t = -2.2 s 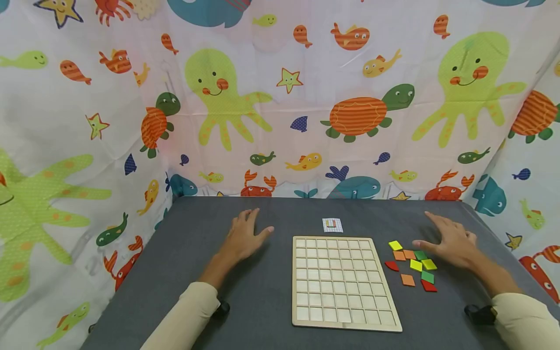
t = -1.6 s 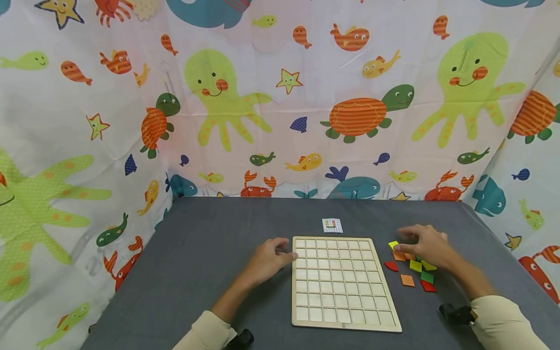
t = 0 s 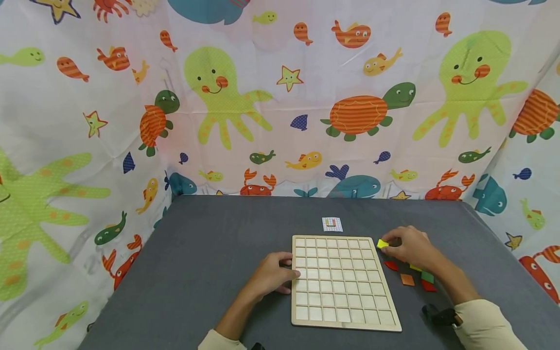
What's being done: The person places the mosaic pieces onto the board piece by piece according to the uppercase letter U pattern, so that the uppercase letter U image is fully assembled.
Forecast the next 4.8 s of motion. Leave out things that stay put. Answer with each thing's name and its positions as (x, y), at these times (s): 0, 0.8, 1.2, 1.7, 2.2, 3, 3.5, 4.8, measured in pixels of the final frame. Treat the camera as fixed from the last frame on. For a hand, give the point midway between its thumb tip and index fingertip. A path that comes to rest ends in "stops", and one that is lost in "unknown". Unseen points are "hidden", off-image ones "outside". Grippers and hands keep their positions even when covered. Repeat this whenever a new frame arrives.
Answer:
yellow square tile: (382, 244) (346, 245) (332, 248) (320, 250) (313, 250) stops
right hand: (381, 246) (346, 246) (332, 248) (320, 251) (314, 251) (312, 252) (318, 249) (372, 250)

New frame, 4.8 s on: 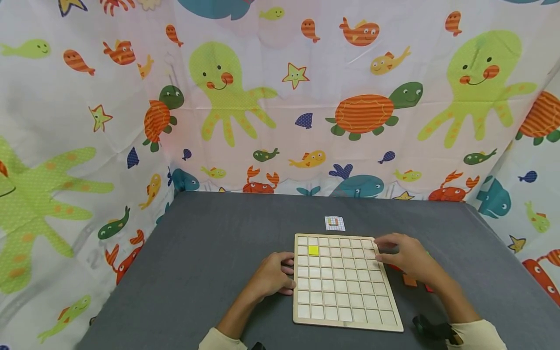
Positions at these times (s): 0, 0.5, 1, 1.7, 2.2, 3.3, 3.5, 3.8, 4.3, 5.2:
yellow square tile: (419, 265) (419, 265) (419, 265) (419, 265) (417, 264) (376, 254) (368, 253) (355, 253) (339, 253) (319, 257)
right hand: (375, 250) (396, 256) (411, 260) (416, 265) (414, 264) (375, 256) (366, 255) (353, 253) (338, 253) (318, 256)

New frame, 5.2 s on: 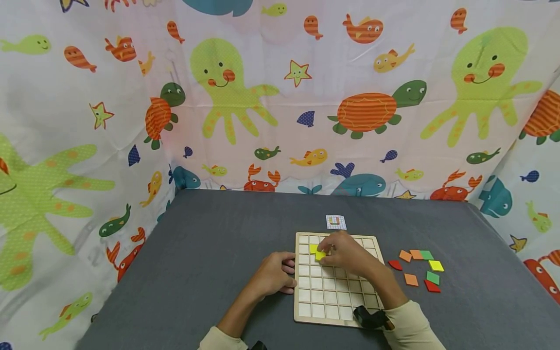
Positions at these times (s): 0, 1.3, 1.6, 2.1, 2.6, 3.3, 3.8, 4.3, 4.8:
right hand: (320, 255) (318, 257) (325, 254) (351, 252) (379, 255) (414, 259) (431, 261) (436, 265) (436, 266)

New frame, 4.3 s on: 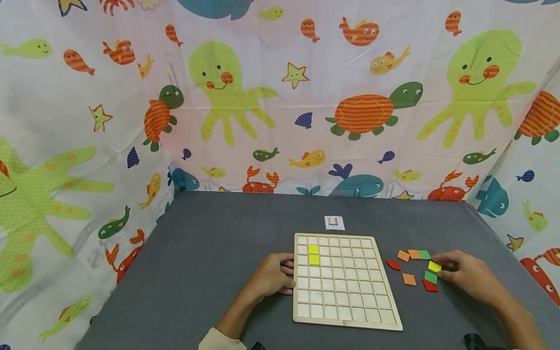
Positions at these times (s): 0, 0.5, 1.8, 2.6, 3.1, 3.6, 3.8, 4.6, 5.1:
yellow square tile: (435, 266) (436, 266) (379, 258) (349, 256) (328, 260) (318, 267) (316, 269) stops
right hand: (434, 265) (434, 266) (377, 258) (348, 256) (329, 259) (318, 267) (316, 268) (317, 269) (328, 265)

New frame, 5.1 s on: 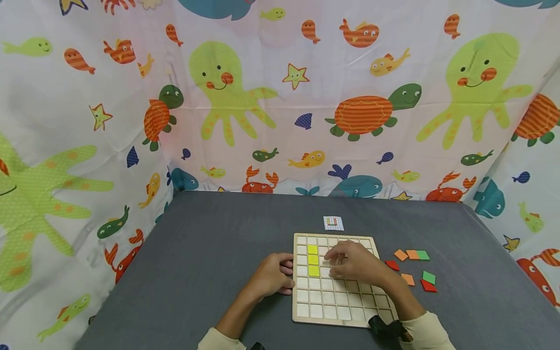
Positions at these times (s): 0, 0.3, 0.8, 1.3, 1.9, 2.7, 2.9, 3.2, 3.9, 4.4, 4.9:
red quarter-circle tile: (393, 264) (393, 264) (393, 264) (393, 264) (393, 264) (393, 263) (392, 262) (386, 259) (367, 260) (351, 264) (337, 271)
right hand: (327, 265) (340, 263) (360, 259) (376, 255) (388, 259) (390, 262) (389, 261) (383, 260) (364, 260) (349, 266) (334, 270)

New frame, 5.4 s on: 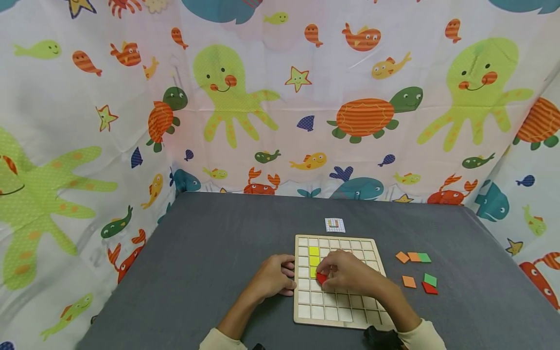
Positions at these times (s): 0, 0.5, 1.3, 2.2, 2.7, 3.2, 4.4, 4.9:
right hand: (320, 279) (315, 285) (318, 282) (353, 270) (375, 263) (400, 262) (425, 274) (425, 274)

